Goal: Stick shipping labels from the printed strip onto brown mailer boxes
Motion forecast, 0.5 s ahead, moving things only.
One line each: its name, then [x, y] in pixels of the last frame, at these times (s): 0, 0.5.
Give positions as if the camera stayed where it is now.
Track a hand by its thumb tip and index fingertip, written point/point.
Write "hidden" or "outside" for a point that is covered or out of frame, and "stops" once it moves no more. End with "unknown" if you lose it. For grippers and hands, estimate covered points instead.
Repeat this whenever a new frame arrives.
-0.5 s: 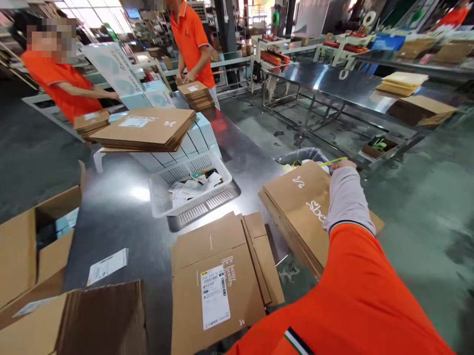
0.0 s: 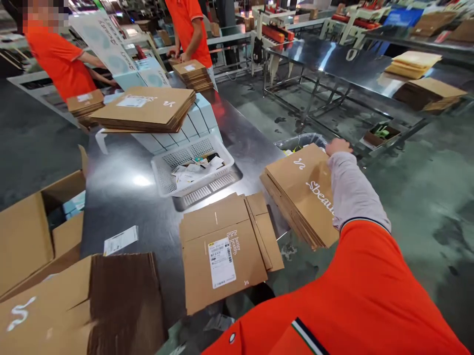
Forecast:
right hand: [328, 143]/[331, 144] outside

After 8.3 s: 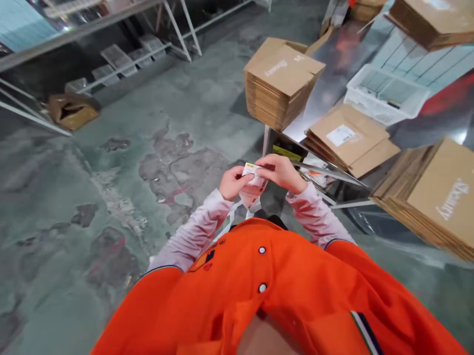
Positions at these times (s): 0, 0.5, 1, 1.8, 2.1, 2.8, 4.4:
printed shipping label strip: [252, 185] [264, 116] [266, 96] [269, 44] [287, 54] [263, 88] hidden
flat brown mailer box: [284, 67] [284, 67] [284, 67] [296, 43] [348, 85] [321, 75] hidden
flat brown mailer box: hidden hidden hidden hidden [270, 25] [270, 25] [346, 74]
left hand: [255, 177]/[253, 174] [274, 104]/[269, 110] [260, 102]/[261, 110] [267, 45]/[265, 57] [284, 58]/[285, 65] [269, 75]/[266, 84] unknown
right hand: [254, 172]/[253, 167] [273, 94]/[274, 98] [285, 65]/[294, 60] [305, 77]/[315, 82] [350, 104]/[369, 113] [271, 74]/[273, 80] [351, 93]/[364, 101]

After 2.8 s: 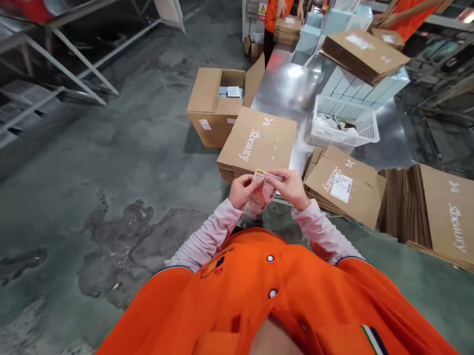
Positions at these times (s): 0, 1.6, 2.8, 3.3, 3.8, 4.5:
printed shipping label strip: [259, 193] hidden [249, 185] [234, 154] [250, 139] [256, 194]
flat brown mailer box: [259, 141] [343, 147] [345, 183] [345, 183] [345, 183] hidden
flat brown mailer box: hidden [261, 146] [261, 146] [257, 144] [322, 151] [343, 189]
right hand: [266, 177]/[265, 175] [365, 175]/[372, 172] [255, 139]/[262, 126] [272, 163]/[282, 156] [351, 171]/[359, 168] [260, 176]/[259, 174]

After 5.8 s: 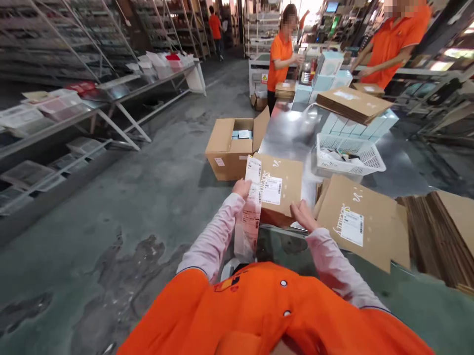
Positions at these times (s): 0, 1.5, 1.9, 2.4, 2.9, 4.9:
printed shipping label strip: [250, 205] [268, 222] [269, 220] [249, 198] [263, 192] [268, 218]
flat brown mailer box: [277, 183] [351, 214] [351, 214] [351, 214] [351, 214] hidden
flat brown mailer box: hidden [268, 183] [268, 183] [275, 183] [325, 178] [359, 216]
left hand: [249, 180]/[250, 183] [269, 208]/[265, 214] [272, 234]/[272, 228] [249, 192]/[248, 194] [259, 177]/[261, 179] [274, 222]/[272, 218]
right hand: [293, 200]/[296, 198] [270, 205]/[271, 204] [274, 178]/[279, 172] [281, 208]/[279, 205] [358, 210]/[365, 202] [272, 184]/[272, 184]

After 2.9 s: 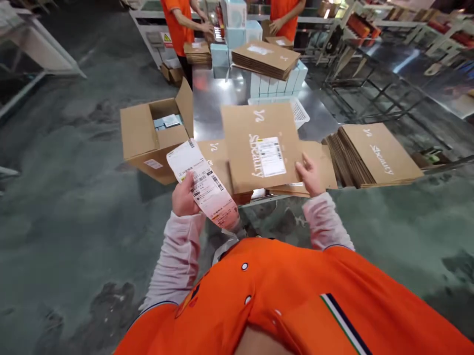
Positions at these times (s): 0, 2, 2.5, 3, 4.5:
printed shipping label strip: [204, 184] [225, 205] [199, 207] [186, 179] [224, 206]
flat brown mailer box: [261, 145] [299, 167] [299, 167] [299, 167] hidden
flat brown mailer box: [216, 163] [216, 163] [216, 163] [231, 152] [289, 170]
left hand: [190, 171]/[196, 170] [229, 207]/[229, 203] [200, 211]/[203, 211] [180, 170]/[195, 167] [230, 202]/[228, 201]
right hand: [295, 164]/[299, 155] [215, 169]/[217, 169] [221, 212]/[214, 205] [267, 167]/[268, 158] [214, 174]/[217, 173]

